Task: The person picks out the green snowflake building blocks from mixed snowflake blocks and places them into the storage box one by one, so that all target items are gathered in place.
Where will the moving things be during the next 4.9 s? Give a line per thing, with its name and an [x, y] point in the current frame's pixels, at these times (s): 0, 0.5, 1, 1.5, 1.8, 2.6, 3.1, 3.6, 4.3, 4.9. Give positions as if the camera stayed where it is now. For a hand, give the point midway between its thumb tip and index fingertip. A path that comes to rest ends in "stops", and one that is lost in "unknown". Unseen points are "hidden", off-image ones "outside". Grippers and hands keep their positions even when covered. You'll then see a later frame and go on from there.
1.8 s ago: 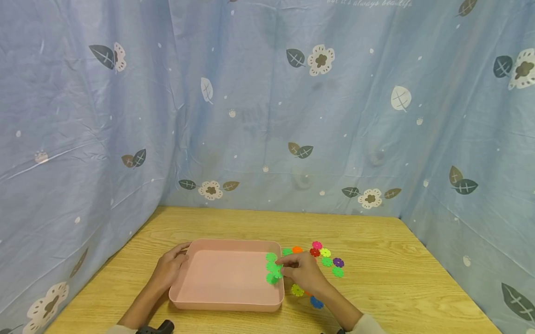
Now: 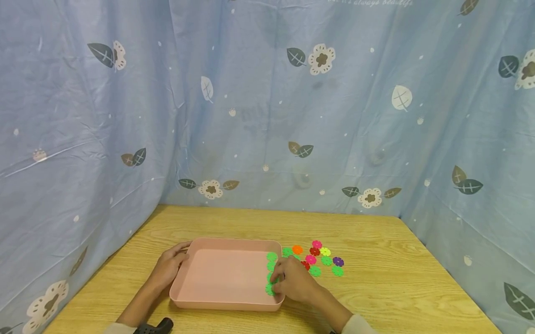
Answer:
right hand: [272, 290] [273, 293] [275, 293] [275, 276] [282, 266] [309, 259] [315, 269] [319, 276] stops

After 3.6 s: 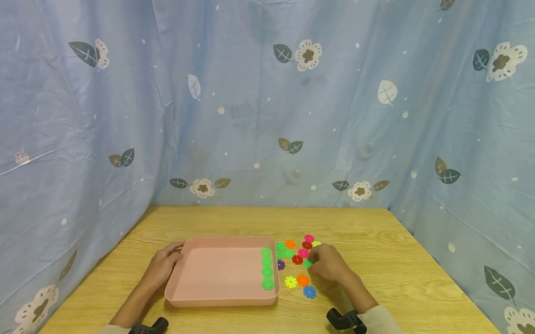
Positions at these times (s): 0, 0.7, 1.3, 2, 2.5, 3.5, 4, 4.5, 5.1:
green snowflake block: [307, 264] [306, 265] [306, 265] [300, 258] [287, 258] [269, 281] [267, 286] [267, 292] [267, 294]
right hand: [311, 269] [312, 270] [310, 270] [303, 258] [288, 257] [269, 276] [267, 283] [266, 290] [268, 295]

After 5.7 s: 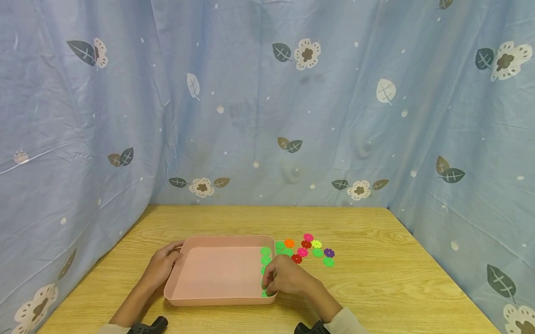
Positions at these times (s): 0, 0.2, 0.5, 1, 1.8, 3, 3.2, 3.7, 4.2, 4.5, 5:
right hand: [267, 295] [267, 294] [265, 287] [273, 267] [300, 251] [331, 263] [333, 265] [335, 268] [335, 268] [334, 264] [334, 259]

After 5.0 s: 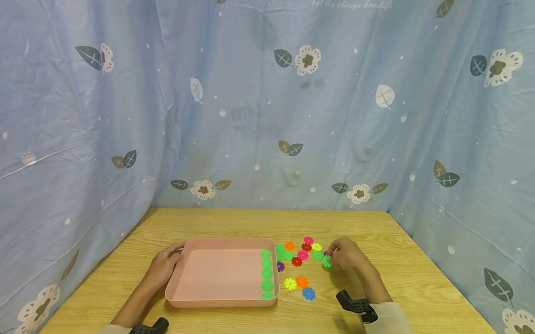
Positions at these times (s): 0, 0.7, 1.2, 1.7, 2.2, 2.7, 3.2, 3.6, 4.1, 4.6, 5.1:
green snowflake block: [326, 262] [316, 244] [302, 240] [285, 242] [269, 246] [261, 248] [259, 253] [258, 255] stops
right hand: [334, 261] [319, 244] [307, 240] [288, 240] [272, 245] [263, 247] [260, 252] [258, 257] [260, 257] [261, 255] [257, 262]

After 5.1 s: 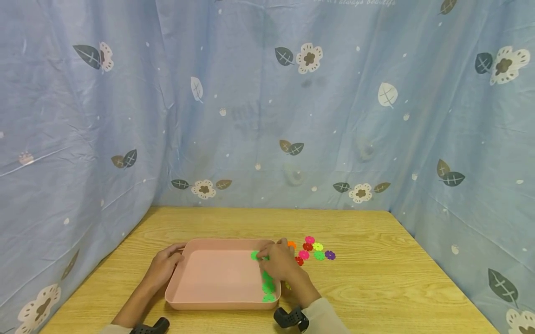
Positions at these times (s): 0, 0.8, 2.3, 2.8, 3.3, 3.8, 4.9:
green snowflake block: [319, 255] [319, 255] hidden [319, 257] [320, 256] [318, 252] [305, 242]
right hand: [258, 261] [268, 250] [320, 255] [322, 259] [322, 260] [320, 252] [308, 240]

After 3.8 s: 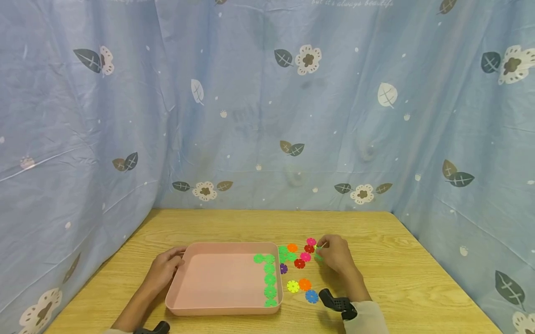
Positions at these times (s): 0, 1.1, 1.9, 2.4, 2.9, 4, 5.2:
green snowflake block: [318, 251] [303, 240] [287, 244] [278, 249] [268, 254] [257, 267] [256, 269]
right hand: [320, 251] [307, 239] [291, 244] [281, 248] [270, 253] [259, 264] [261, 263]

